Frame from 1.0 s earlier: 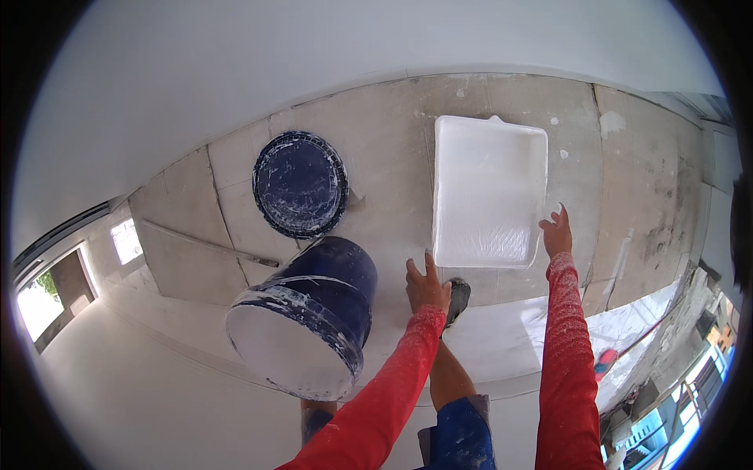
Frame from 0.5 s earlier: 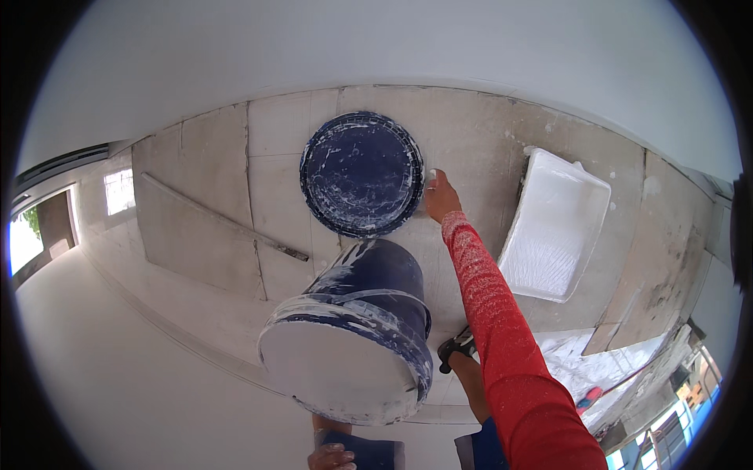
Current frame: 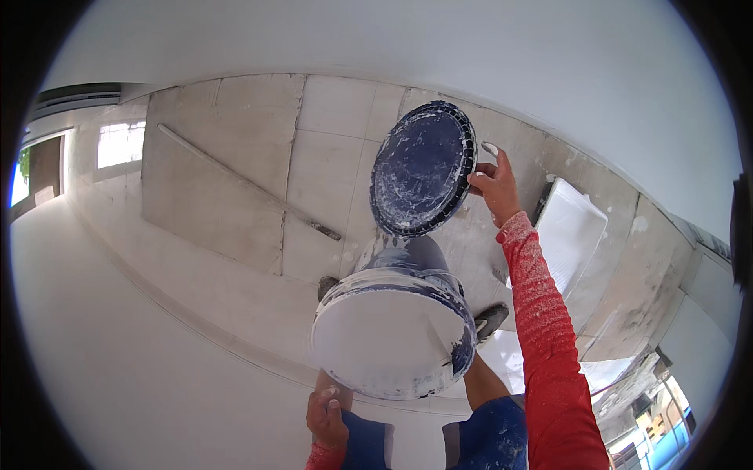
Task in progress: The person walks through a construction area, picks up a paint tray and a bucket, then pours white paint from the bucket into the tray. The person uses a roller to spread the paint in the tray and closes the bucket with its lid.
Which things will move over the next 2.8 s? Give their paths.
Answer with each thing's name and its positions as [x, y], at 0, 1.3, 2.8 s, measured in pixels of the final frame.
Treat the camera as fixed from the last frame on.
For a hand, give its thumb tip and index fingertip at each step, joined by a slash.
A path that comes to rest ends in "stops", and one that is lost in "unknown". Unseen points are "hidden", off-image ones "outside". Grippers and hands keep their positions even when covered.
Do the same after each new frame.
dark blue bucket lid: [422, 169] [392, 344] [511, 206]
dark blue paint bucket: [395, 317] [396, 302] [495, 208]
left hand: [333, 402]/[329, 392] [347, 337]/[334, 322] [516, 255]/[535, 195]
right hand: [472, 177]/[484, 149] [454, 337]/[500, 312] [550, 286]/[584, 261]

